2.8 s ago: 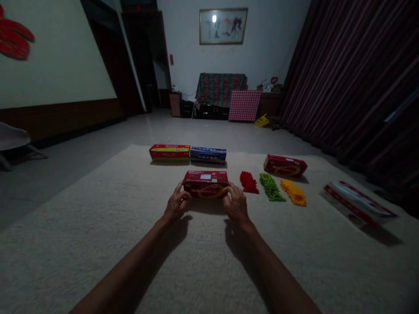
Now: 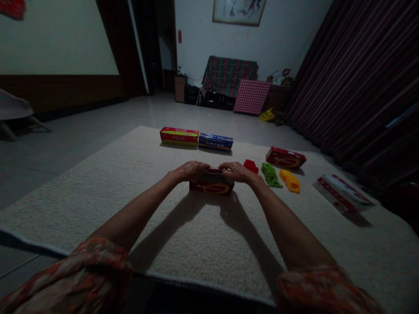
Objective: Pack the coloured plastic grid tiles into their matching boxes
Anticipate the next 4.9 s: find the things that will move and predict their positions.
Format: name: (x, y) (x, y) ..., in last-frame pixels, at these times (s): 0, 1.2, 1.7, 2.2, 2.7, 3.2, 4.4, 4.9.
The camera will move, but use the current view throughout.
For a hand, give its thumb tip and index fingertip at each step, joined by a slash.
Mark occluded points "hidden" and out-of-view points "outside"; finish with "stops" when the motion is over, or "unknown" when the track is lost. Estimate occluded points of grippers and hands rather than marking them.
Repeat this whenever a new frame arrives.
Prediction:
left hand: (205, 171)/(210, 170) (208, 170)/(209, 169) (210, 152)/(208, 155) (207, 155)/(208, 151) (197, 171)/(209, 170) (192, 175)/(202, 172) (207, 174)/(203, 168) (194, 175)/(202, 167)
right hand: (224, 173)/(218, 173) (221, 185)/(216, 184) (226, 173)/(221, 166) (222, 172)/(220, 163) (231, 170)/(224, 164) (235, 174)/(233, 171) (227, 176)/(232, 169) (231, 177)/(231, 170)

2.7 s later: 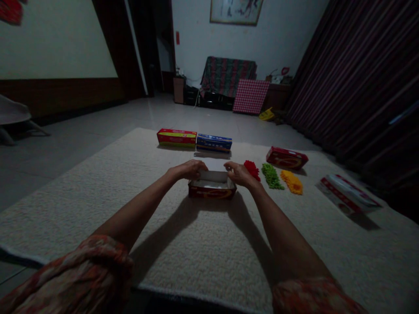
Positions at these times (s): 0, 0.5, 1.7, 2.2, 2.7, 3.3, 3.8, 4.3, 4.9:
dark red cardboard box with white lining: (212, 186) (212, 185) (212, 186) (212, 185) (215, 174) stops
left hand: (195, 174)/(207, 172) (189, 178)/(200, 174) (206, 177)/(202, 170) (192, 178)/(201, 169) (198, 165)/(206, 160) (201, 160)/(207, 159) stops
right hand: (230, 173)/(223, 166) (234, 177)/(232, 173) (226, 178)/(231, 171) (230, 179)/(231, 172) (234, 170)/(233, 163) (235, 168)/(235, 163) (261, 169)/(257, 168) (257, 176)/(254, 174) (255, 180)/(255, 178)

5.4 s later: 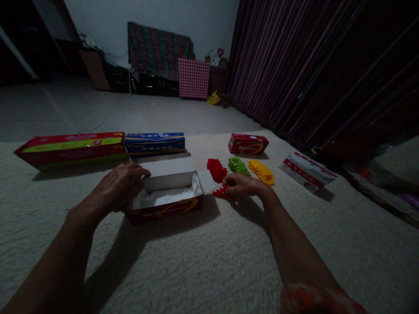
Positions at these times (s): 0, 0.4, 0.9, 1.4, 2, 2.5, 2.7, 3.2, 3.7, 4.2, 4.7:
red open lattice tile: (223, 192) (222, 187) (224, 201) stops
red square plastic tile: hidden hidden hidden hidden hidden hidden hidden (222, 177) (222, 185) (223, 188) (230, 166)
right hand: (229, 191)/(224, 191) (228, 188)/(222, 187) (227, 189)/(224, 189) (228, 173)/(224, 169) (228, 175)/(224, 169) unknown

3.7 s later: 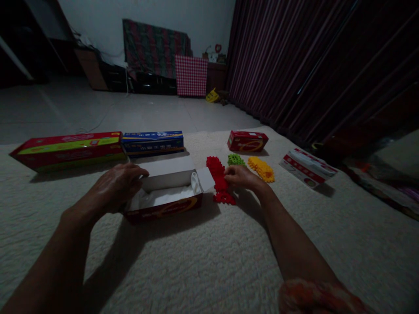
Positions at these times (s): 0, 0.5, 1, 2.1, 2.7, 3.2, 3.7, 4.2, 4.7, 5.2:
red square plastic tile: (222, 183) (223, 186) (229, 164) (155, 201) stops
red square plastic tile: hidden hidden hidden hidden hidden (217, 171) (219, 173) (222, 185) (227, 174) (179, 183)
left hand: (138, 179)/(146, 175) (139, 179)/(147, 175) (135, 185)/(144, 178) (132, 187)/(145, 177) (135, 183)/(145, 179) (135, 184)/(144, 180) (135, 183)/(143, 179) (135, 184)/(143, 179) (132, 187)/(144, 179) (132, 187)/(144, 178)
right hand: (227, 179)/(223, 180) (224, 190)/(223, 189) (223, 169)/(228, 164) (166, 178)/(169, 173) (226, 166)/(219, 166) (223, 171)/(220, 175) (223, 172)/(218, 172) (223, 185)/(223, 182) (226, 179)/(230, 178) (180, 191)/(178, 186)

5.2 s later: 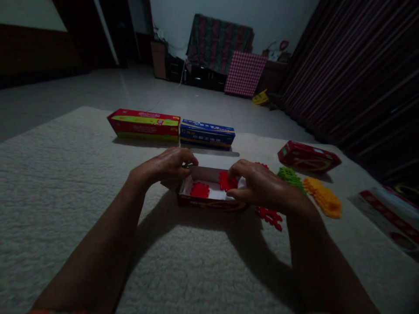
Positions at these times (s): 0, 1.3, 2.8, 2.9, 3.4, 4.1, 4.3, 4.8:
red square plastic tile: (228, 181) (224, 193) stops
red plastic grid tile: hidden (265, 180) (268, 189) (274, 187) (217, 180) (201, 188) stops
right hand: (232, 191)/(232, 184) (273, 178)/(267, 174) (270, 199)/(272, 197) (276, 195)/(280, 193) (221, 191)/(221, 184) (212, 187)/(212, 181) (240, 171)/(243, 170) (272, 176)/(267, 169)

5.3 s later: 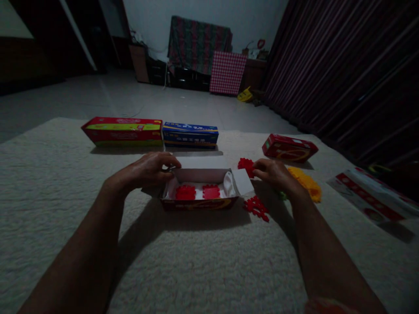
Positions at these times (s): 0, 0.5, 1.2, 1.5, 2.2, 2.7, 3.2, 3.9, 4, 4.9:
red square plastic tile: (249, 170) (253, 184) (245, 163) (217, 180) (212, 191) (212, 191) (212, 191) (212, 191) (212, 191) hidden
red plastic frame tile: hidden hidden hidden hidden hidden (247, 166) (239, 169) (221, 175) (218, 182) (213, 190)
right hand: (254, 171)/(252, 171) (255, 185)/(256, 184) (247, 175)/(247, 166) (223, 189)/(219, 180) (239, 173)/(236, 167) (251, 172)/(247, 166) unknown

